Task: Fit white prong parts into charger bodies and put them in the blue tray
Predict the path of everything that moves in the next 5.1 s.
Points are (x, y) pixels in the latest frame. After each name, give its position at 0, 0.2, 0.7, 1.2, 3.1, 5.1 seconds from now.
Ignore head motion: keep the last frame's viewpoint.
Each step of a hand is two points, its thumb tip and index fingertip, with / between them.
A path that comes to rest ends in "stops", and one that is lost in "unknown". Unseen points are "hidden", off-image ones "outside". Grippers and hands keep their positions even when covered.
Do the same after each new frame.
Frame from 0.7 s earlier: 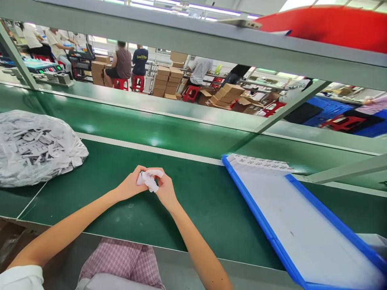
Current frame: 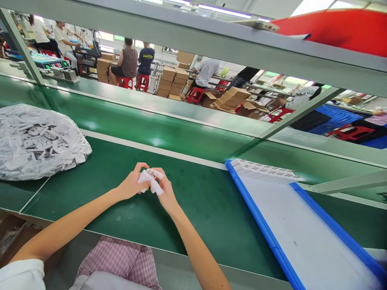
white charger body: (145, 178) (145, 179) (146, 181) (151, 182) (250, 169) hidden
left hand: (152, 182)/(149, 170) (152, 177)/(148, 169) (148, 171)/(146, 172) (148, 194)/(146, 179) (148, 182)/(151, 178) unknown
right hand: (149, 181)/(146, 171) (144, 184)/(146, 167) (139, 188)/(147, 168) (147, 191)/(149, 174) (227, 164)/(233, 160) unknown

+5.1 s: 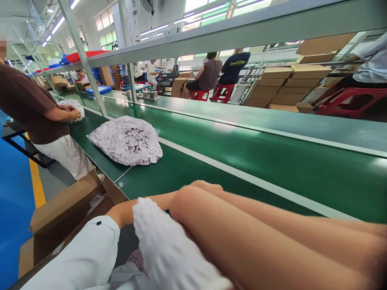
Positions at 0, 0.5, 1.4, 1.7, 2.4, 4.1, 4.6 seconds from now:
white prong part: hidden (214, 192) (228, 207) (228, 212) (227, 211) hidden hidden

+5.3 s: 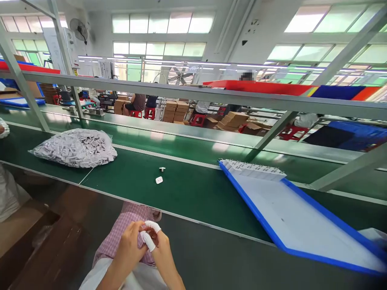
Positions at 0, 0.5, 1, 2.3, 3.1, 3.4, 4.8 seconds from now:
white prong part: (159, 180) (159, 180) (161, 167) stops
green circuit board: hidden (212, 160) (212, 160) (193, 155) (223, 172) (225, 194) (227, 195)
left hand: (145, 238)/(147, 225) (146, 183)/(147, 181) (157, 165)/(163, 163) (157, 165)/(160, 165) stops
right hand: (143, 233)/(142, 225) (159, 190)/(157, 189) (160, 168)/(158, 167) (190, 154)/(197, 154) (219, 172)/(223, 172) (224, 194)/(228, 192) (246, 187)/(246, 182)

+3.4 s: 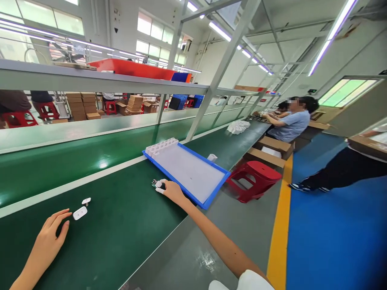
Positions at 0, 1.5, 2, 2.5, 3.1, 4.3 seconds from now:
white charger body: (212, 157) (212, 157) (209, 158) (197, 149) (102, 245) (94, 233)
green circuit board: (157, 184) (158, 186) (158, 186) (158, 186) (158, 186) (166, 194)
right hand: (157, 190)/(159, 185) (167, 172)/(165, 167) (207, 156)/(208, 155) (197, 155)/(194, 154) (124, 209)/(118, 201) (165, 198)/(161, 194)

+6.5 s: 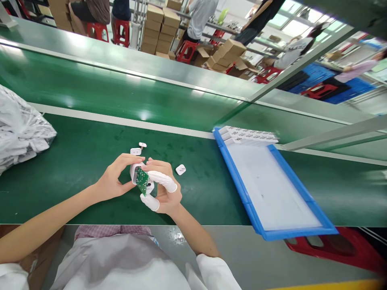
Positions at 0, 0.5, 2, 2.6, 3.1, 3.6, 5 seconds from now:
white prong part: (181, 169) (181, 169) (181, 169) (181, 169) (181, 169) (181, 169) (139, 166)
green circuit board: (143, 180) (141, 179) (138, 170) (141, 167) (142, 170) (141, 171) (139, 167)
left hand: (140, 179)/(142, 162) (138, 178)/(142, 162) (138, 173)/(143, 160) (132, 169)/(140, 159) (134, 169)/(143, 160) (135, 170)/(144, 163) (139, 177)/(137, 158)
right hand: (141, 190)/(147, 175) (139, 188)/(144, 174) (131, 176)/(138, 153) (144, 166)/(141, 165) (145, 165)/(143, 168) (142, 171)/(143, 169) (137, 162)/(138, 166)

